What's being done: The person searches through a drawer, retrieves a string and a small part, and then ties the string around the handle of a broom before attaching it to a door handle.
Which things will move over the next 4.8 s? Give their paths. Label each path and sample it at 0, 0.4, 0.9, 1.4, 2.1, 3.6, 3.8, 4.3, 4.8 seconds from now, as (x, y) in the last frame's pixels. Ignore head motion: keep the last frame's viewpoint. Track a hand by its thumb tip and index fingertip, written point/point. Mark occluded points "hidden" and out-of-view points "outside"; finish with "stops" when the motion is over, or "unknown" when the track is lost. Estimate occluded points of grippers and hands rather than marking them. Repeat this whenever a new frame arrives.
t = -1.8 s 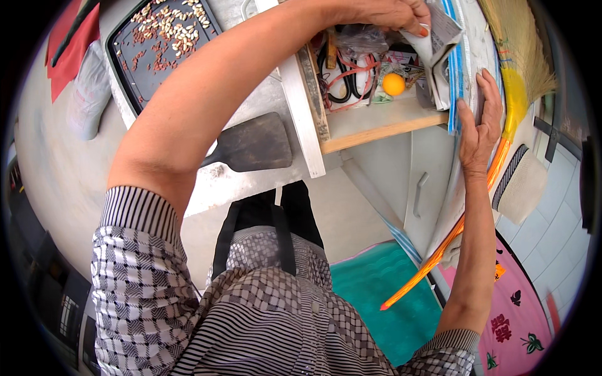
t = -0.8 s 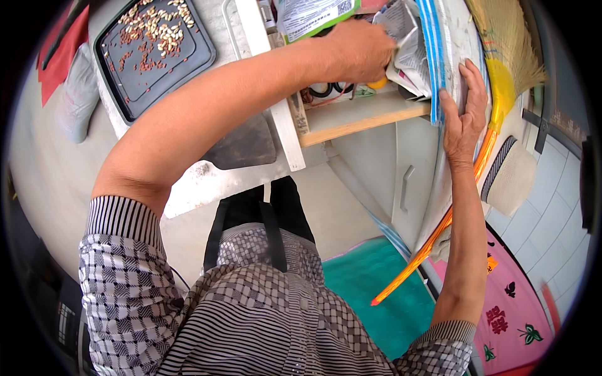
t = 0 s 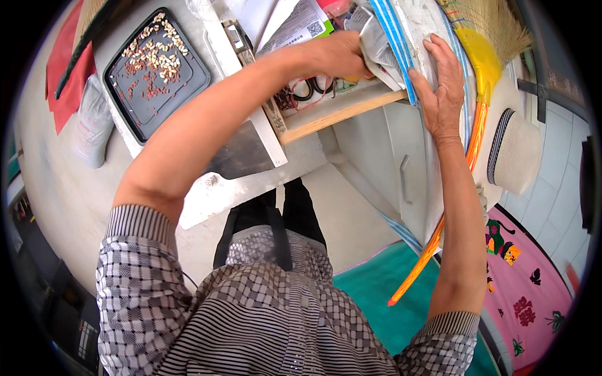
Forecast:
short yellow rope: hidden (291, 33) (309, 146) (363, 248) (401, 263) (350, 190) (347, 198) (360, 246) (377, 245)
left hand: (376, 74)/(380, 68) (281, 8)/(293, 7) (335, 180)/(325, 168) (340, 253)/(340, 247) (373, 266)/(378, 267) (322, 231)/(324, 215) (331, 240)/(334, 226) (364, 249)/(375, 237) (371, 240)/(371, 236)
right hand: (415, 72)/(428, 44) (418, 72)/(432, 46) (404, 112)/(396, 55) (391, 259)/(386, 256) (400, 276)/(402, 271) (333, 220)/(329, 215) (324, 238)/(328, 232) (362, 257)/(368, 252) (380, 250)/(388, 255)

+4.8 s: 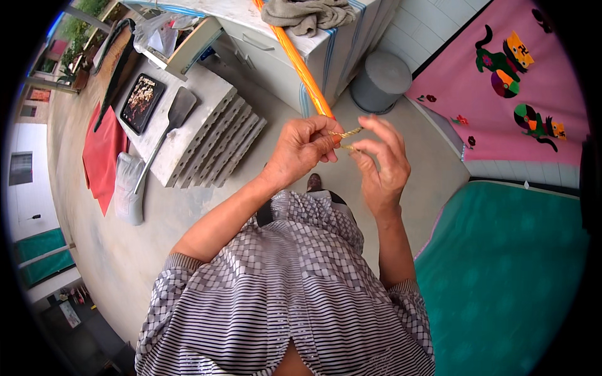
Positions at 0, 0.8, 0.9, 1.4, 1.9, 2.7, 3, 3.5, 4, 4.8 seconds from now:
short yellow rope: (346, 135) (332, 145) (335, 139) (337, 138) (345, 134) (341, 129) (336, 128) (342, 124) (340, 130) (338, 140)
left hand: (341, 138)/(343, 137) (331, 136)/(331, 123) (335, 136)/(335, 117) (313, 137)/(320, 124) (345, 117)/(334, 121) (323, 101)/(328, 110) (326, 111)/(329, 111) (333, 127)/(331, 118) (341, 134)/(338, 127) (337, 143)/(333, 134)
right hand: (357, 143)/(365, 138) (341, 141)/(336, 133) (344, 139)/(340, 130) (362, 128)/(360, 129) (358, 133)/(355, 128) (359, 121)/(358, 115) (346, 126)/(348, 122) (347, 124)/(349, 122) (350, 122)/(349, 123) (347, 138)/(345, 133)

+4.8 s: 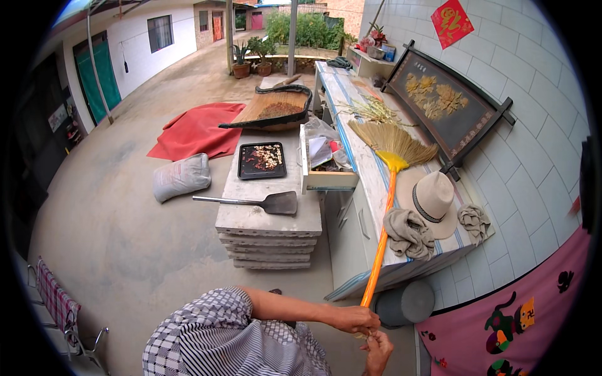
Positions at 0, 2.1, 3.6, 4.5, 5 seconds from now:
straw broom with orange handle: (390, 199) (390, 199) (390, 204) (440, 194) (449, 328)
short yellow rope: (367, 335) (356, 334) (333, 344) (296, 325) (286, 316)
left hand: (368, 335)/(370, 329) (347, 339)/(342, 333) (381, 247)/(376, 249) (376, 273)/(378, 261) (360, 338)/(369, 332)
right hand: (372, 337)/(372, 334) (355, 338)/(355, 338) (330, 359)/(335, 360) (307, 336)/(309, 333) (291, 331)/(295, 326)

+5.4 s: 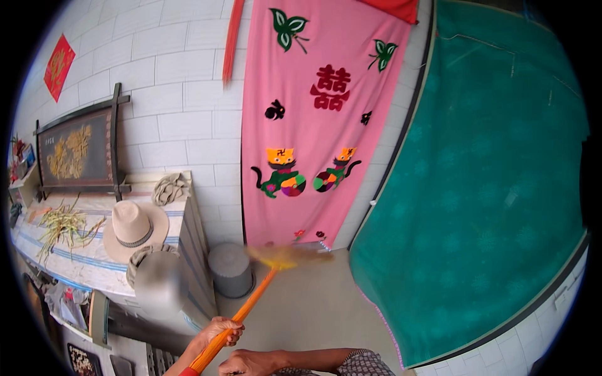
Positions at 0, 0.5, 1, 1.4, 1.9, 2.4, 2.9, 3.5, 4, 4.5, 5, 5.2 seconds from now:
straw broom with orange handle: (249, 304) (244, 340) (231, 316) (220, 301) (213, 350) outside outside outside hidden hidden hidden hidden
short yellow rope: (223, 373) (230, 312) (241, 240) (227, 249) (243, 255) hidden hidden outside hidden hidden hidden hidden
left hand: (241, 325)/(241, 329) (248, 322)/(254, 331) (206, 324)/(213, 330) (186, 327)/(193, 330) (233, 265)/(229, 243) (189, 300)/(196, 300) (202, 354)/(211, 354) outside unknown
right hand: outside (231, 324)/(226, 321) (253, 225)/(245, 207) (230, 248)/(219, 238) (235, 256)/(237, 260) (199, 289)/(189, 288) (198, 353)/(191, 354) outside unknown

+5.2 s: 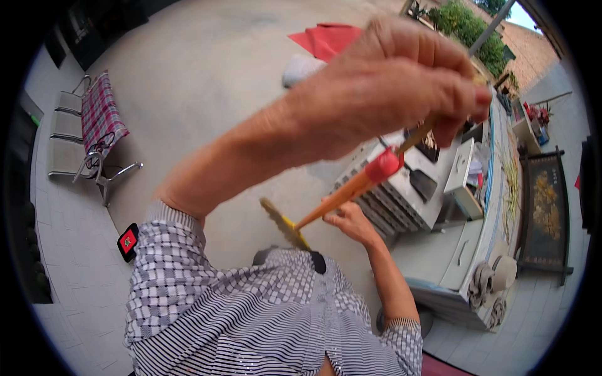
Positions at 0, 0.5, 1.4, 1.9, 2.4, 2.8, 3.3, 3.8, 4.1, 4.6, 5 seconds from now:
straw broom with orange handle: (320, 211) (404, 187) (404, 227) (382, 188) (337, 150) (330, 145) (348, 157) (349, 153) (346, 148) (353, 153) (346, 151)
short yellow rope: (420, 133) (414, 142) (363, 79) (353, 37) (274, 15) (285, 18) (313, 40) (312, 54) (305, 62) (316, 70) (306, 68)
white-fronted wooden drawer: (468, 179) (468, 179) (468, 179) (468, 179) (468, 179) (468, 179) (468, 179) (468, 179) (468, 179) (483, 179) (485, 178)
clear plastic bag: (485, 163) (485, 163) (485, 163) (485, 163) (485, 163) (481, 175) (481, 179) (479, 179) (484, 176) stops
left hand: (482, 94)/(473, 116) (367, 64)/(402, 75) (337, 41)/(356, 44) (341, 4)/(358, 5) outside outside (309, 18)/(315, 26) (306, 31)/(311, 39) (297, 38)/(302, 46) (310, 44)/(315, 51) (299, 47)/(305, 54)
right hand: (328, 219)/(326, 204) (322, 211)/(338, 185) (329, 243)/(332, 236) (445, 216)/(453, 211) (500, 158)/(505, 159) (463, 179)/(465, 172) (461, 185)/(460, 181) (462, 195)/(465, 193) (464, 177)/(468, 183) (462, 172)/(468, 175) (464, 175)/(466, 169)

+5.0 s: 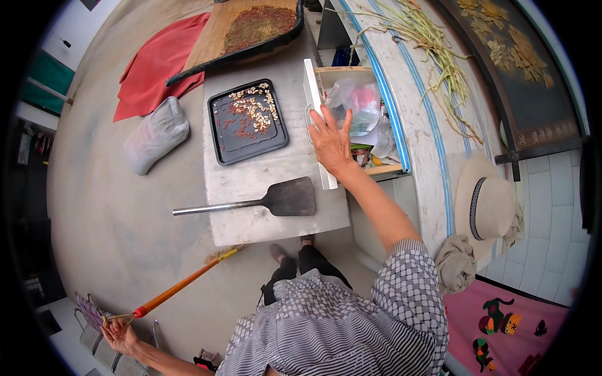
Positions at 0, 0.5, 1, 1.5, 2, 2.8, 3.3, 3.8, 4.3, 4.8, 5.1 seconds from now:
straw broom with orange handle: (190, 278) (192, 280) (185, 286) (160, 343) (187, 358) (130, 322) (104, 289) (72, 254) (62, 215) (54, 181) (54, 159)
short yellow rope: (113, 318) (120, 319) (109, 343) (113, 367) hidden outside (94, 338) (52, 281) (37, 222) (33, 186) (35, 157)
white-fronted wooden drawer: (354, 122) (376, 114) (228, 127) stops
left hand: (101, 325)/(105, 323) (108, 327)/(109, 320) (100, 356)/(102, 351) outside/(114, 374) unknown
right hand: (322, 139)/(316, 129) (394, 122)/(386, 109) (408, 129)/(399, 112) (288, 233)/(272, 220) (224, 316)/(212, 307) (151, 305)/(147, 301) (127, 275)/(124, 271) (100, 249)/(99, 245) (86, 220)/(86, 216) (74, 187)/(75, 183) (72, 167)/(74, 163)

